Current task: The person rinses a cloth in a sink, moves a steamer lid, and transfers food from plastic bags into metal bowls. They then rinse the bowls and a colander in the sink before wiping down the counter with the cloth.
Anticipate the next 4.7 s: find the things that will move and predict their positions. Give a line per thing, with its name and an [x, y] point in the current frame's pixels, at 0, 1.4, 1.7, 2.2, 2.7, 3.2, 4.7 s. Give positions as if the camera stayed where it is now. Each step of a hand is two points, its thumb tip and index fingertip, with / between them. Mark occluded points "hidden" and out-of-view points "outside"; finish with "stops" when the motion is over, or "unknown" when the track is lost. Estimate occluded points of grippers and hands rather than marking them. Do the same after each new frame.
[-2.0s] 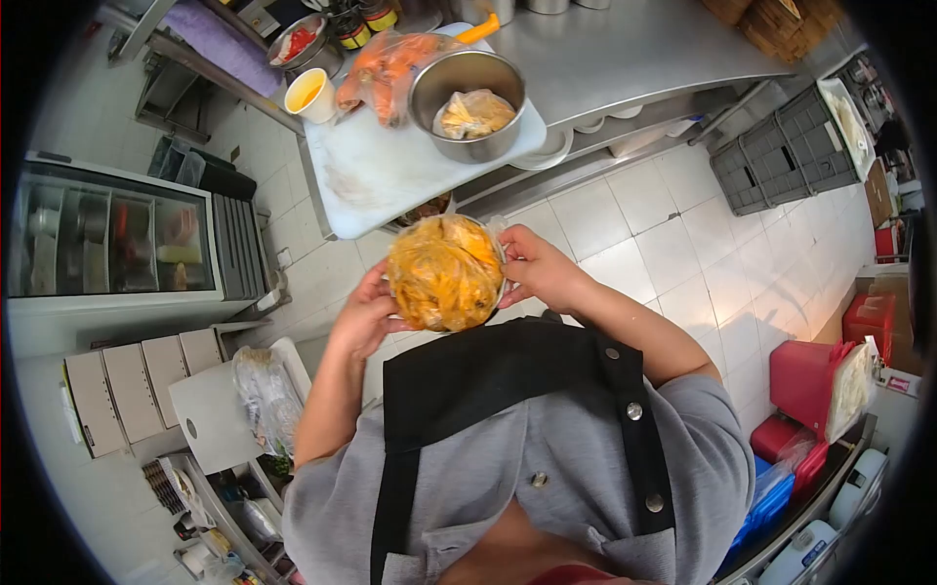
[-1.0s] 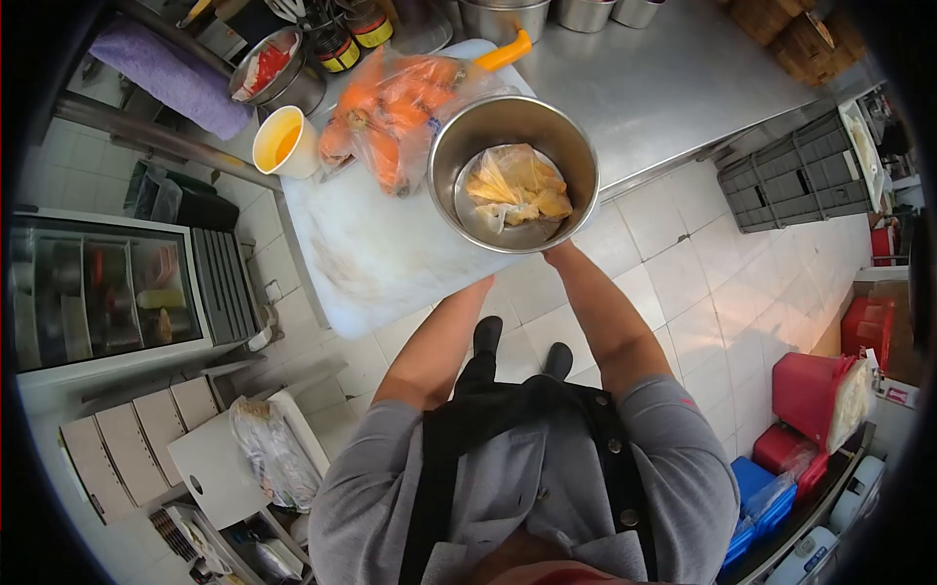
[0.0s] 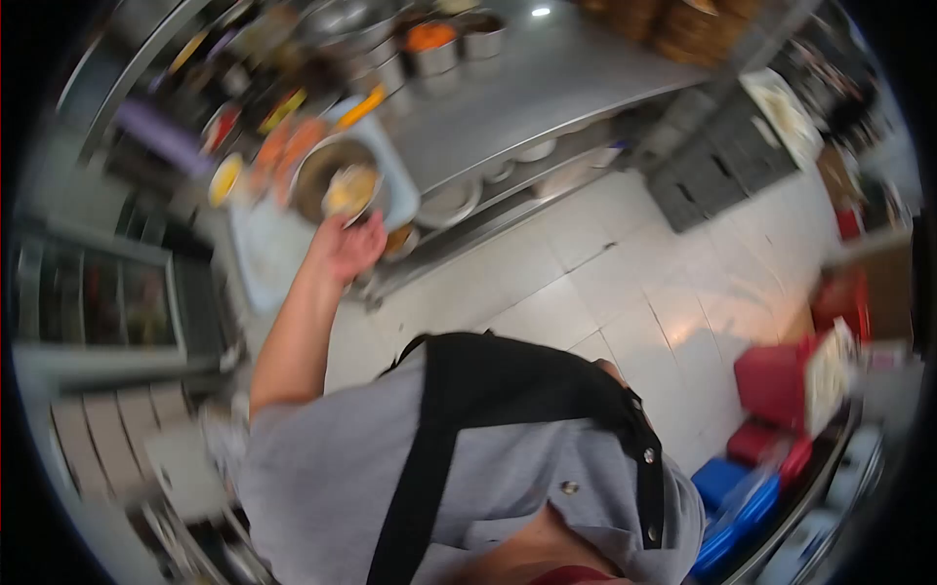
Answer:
left hand: [353, 216]/[380, 221] [334, 243]/[346, 242] [370, 245]/[374, 250] [588, 242]/[582, 247] [770, 206]/[763, 204] [824, 213]/[822, 212] [851, 164]/[849, 163]
right hand: [594, 373]/[590, 368] [582, 325]/[575, 316] [625, 342]/[621, 336] [718, 301]/[715, 300] [733, 385]/[729, 388] [795, 308]/[792, 312] [830, 253]/[827, 253]

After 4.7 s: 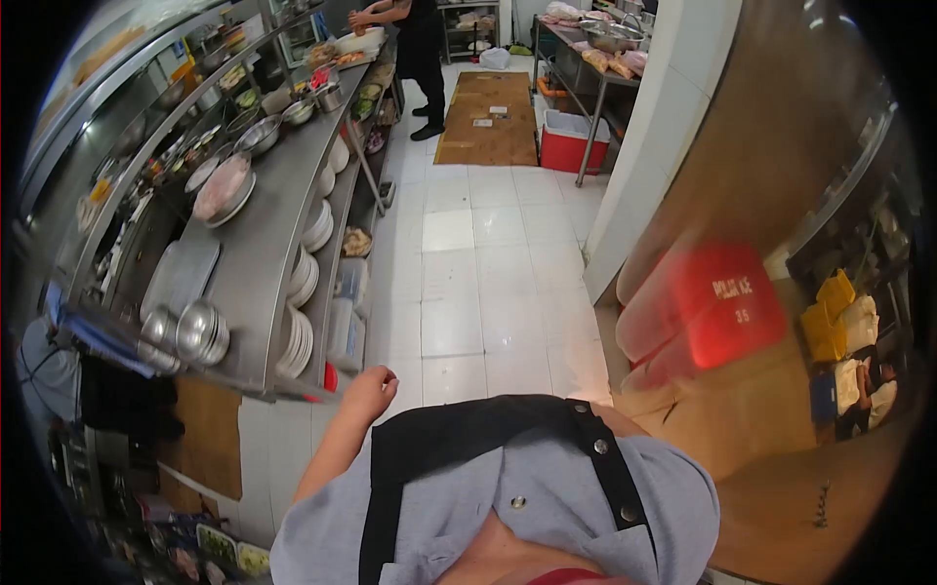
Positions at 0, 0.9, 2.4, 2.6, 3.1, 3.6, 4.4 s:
knotted plastic bags of orange food: [606, 63] [606, 63] [600, 62] [602, 67] [613, 82] [615, 82] [589, 72]
left hand: [393, 385]/[390, 382] [421, 156]/[418, 156] [483, 47]/[482, 47] [490, 45]/[489, 46] [506, 42]/[507, 43] [506, 40]/[507, 42] [507, 49]/[508, 52]
right hand: [575, 415]/[573, 414] [533, 215]/[537, 217] [594, 57]/[612, 56] [599, 58]/[613, 59] [612, 72]/[621, 69] [613, 67]/[619, 68] [584, 54]/[588, 58]

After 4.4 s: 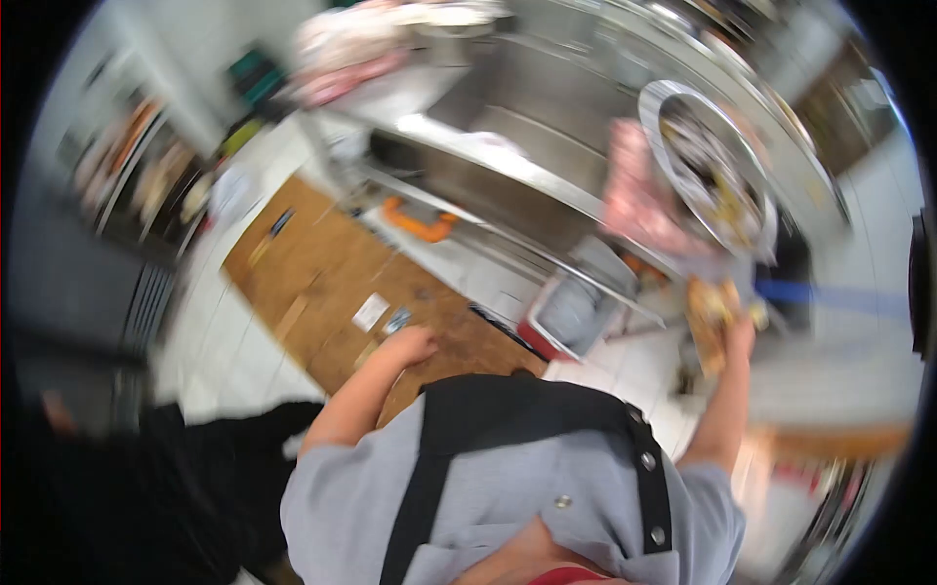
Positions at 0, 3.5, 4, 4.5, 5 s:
left hand: [435, 348]/[433, 342] [798, 493]/[796, 491] [814, 513]/[813, 511] [814, 507]/[813, 504] [820, 532]/[820, 532]

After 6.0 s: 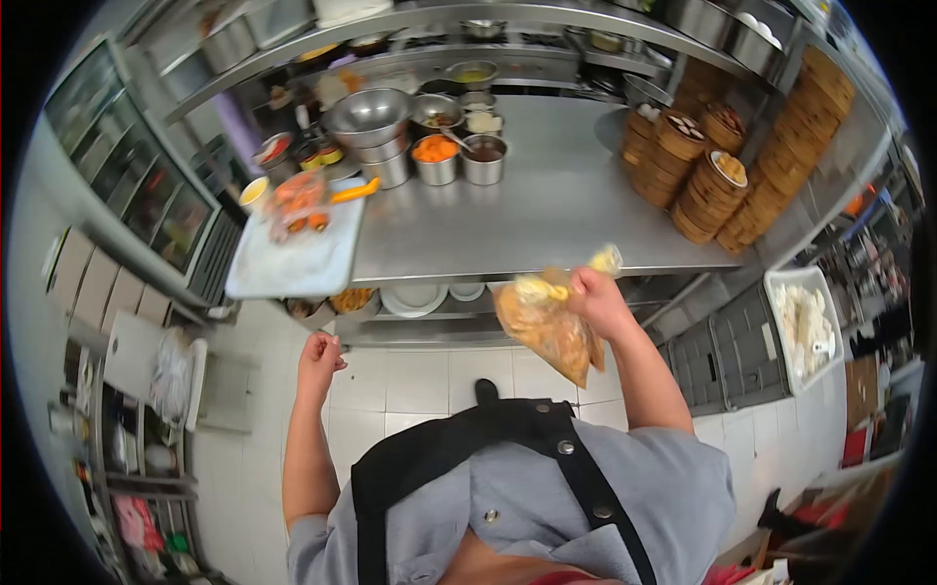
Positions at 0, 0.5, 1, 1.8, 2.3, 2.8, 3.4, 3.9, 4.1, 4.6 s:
knotted plastic bags of orange food: [552, 320] [433, 243] [402, 198] [399, 173] [276, 216] [177, 268] [160, 225] [175, 185] [193, 161] [225, 116]
large steel mixing bowl: [367, 116] [367, 116] [368, 113] [307, 182] [179, 316] [151, 348] [134, 289] [159, 216] [178, 185] [202, 135]
left hand: [339, 340]/[337, 349] [422, 241]/[419, 185] [343, 131]/[338, 135] [277, 218]/[271, 212] [179, 365]/[173, 365] [152, 386]/[146, 385] [130, 320]/[126, 318] [149, 238]/[146, 237] [168, 205]/[165, 204] [192, 152]/[189, 152]
right hand: [566, 304]/[583, 296] [430, 221]/[435, 212] [418, 193]/[423, 182] [431, 147]/[434, 134] [293, 188]/[294, 178] [180, 245]/[177, 240] [160, 212]/[159, 210] [178, 171]/[177, 169] [196, 149]/[195, 147] [229, 106]/[227, 105]

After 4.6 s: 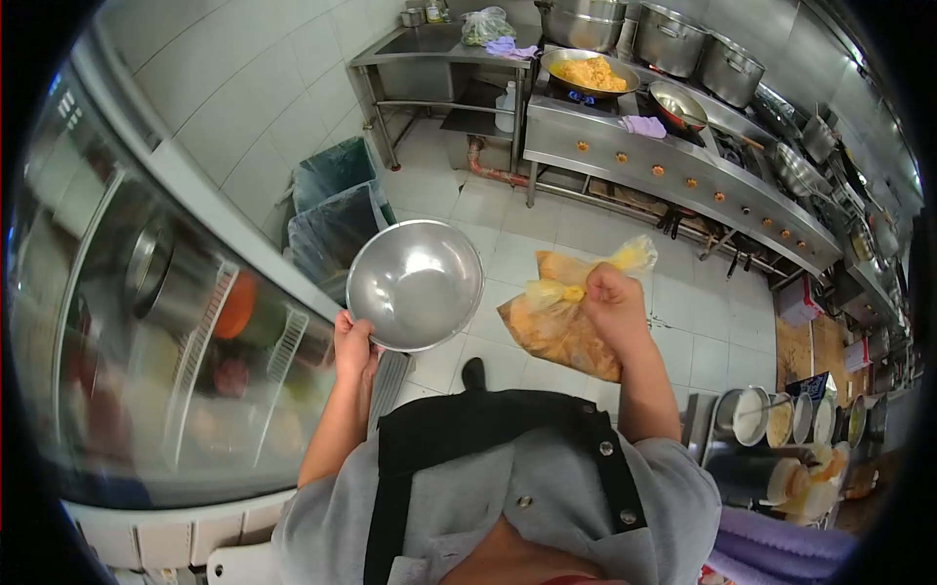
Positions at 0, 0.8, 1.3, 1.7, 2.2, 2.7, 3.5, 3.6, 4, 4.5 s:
knotted plastic bags of orange food: [564, 319] [520, 86] [475, 33] outside [506, 12] [521, 27] stops
large steel mixing bowl: [414, 285] [407, 99] [399, 60] [401, 39] [403, 26] [423, 28] [431, 22] [428, 22] [435, 29] [410, 27]
left hand: [370, 321]/[358, 315] [380, 116]/[373, 113] [376, 71]/[372, 68] [380, 46]/[377, 44] [385, 30]/[383, 28] [409, 31]/[408, 31] [416, 27]/[415, 25] [415, 25]/[414, 24] [422, 29]/[421, 28] [405, 29]/[407, 26]
right hand: [587, 294]/[591, 293] [529, 75]/[531, 70] [485, 22]/[485, 17] outside [510, 2]/[512, 3] [444, 8]/[446, 6] [424, 19]/[419, 22] [418, 26]/[416, 30] [426, 41]/[431, 39] [430, 21]/[430, 22]

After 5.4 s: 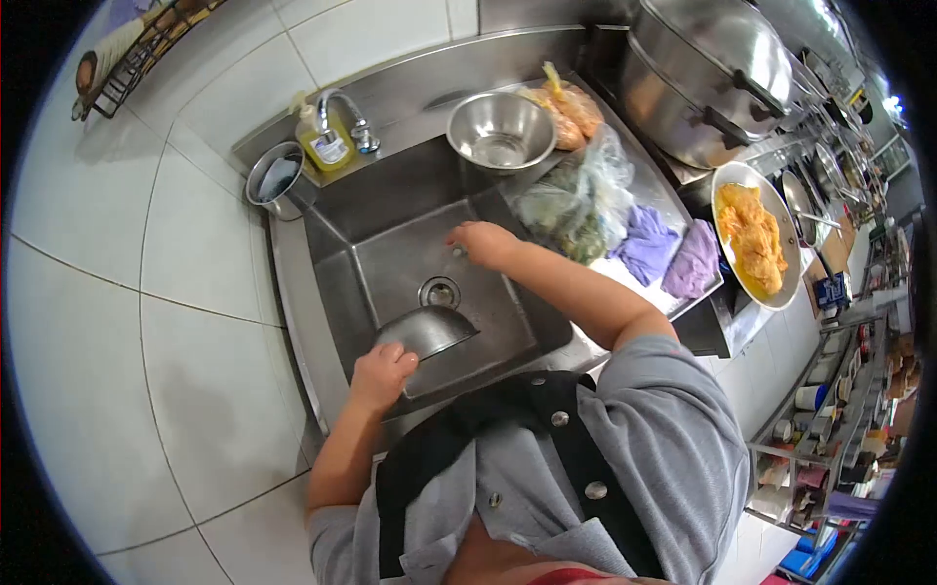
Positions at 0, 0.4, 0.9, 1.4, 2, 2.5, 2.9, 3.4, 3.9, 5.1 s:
large steel mixing bowl: [426, 332] [531, 340] [609, 297] [584, 210] [616, 198] [676, 241] [638, 291] stops
blue-violet cloth: [644, 243] [644, 243] [644, 243] [630, 254] [567, 320] [616, 251] [698, 277] [567, 249] [503, 265] [418, 296]
small steel bowl: [501, 132] [501, 132] [501, 132] [501, 132] [501, 132] [501, 132] [501, 132] [501, 132] [501, 132] [429, 170]
left hand: [405, 364]/[402, 366] [506, 402]/[505, 414] [622, 359]/[604, 349] [509, 219]/[500, 236] [541, 204]/[538, 219] [620, 241]/[620, 248] [607, 268]/[592, 263] [614, 293]/[544, 210] [505, 274]/[511, 278] [428, 320]/[399, 291]
right hand: [476, 257]/[457, 254] [580, 327]/[563, 282] [668, 309]/[666, 281] [623, 286]/[631, 261] [574, 337]/[573, 321] [620, 283]/[630, 244] [711, 291]/[699, 258] [565, 230]/[557, 215] [527, 283]/[486, 290] [447, 134]/[442, 126]

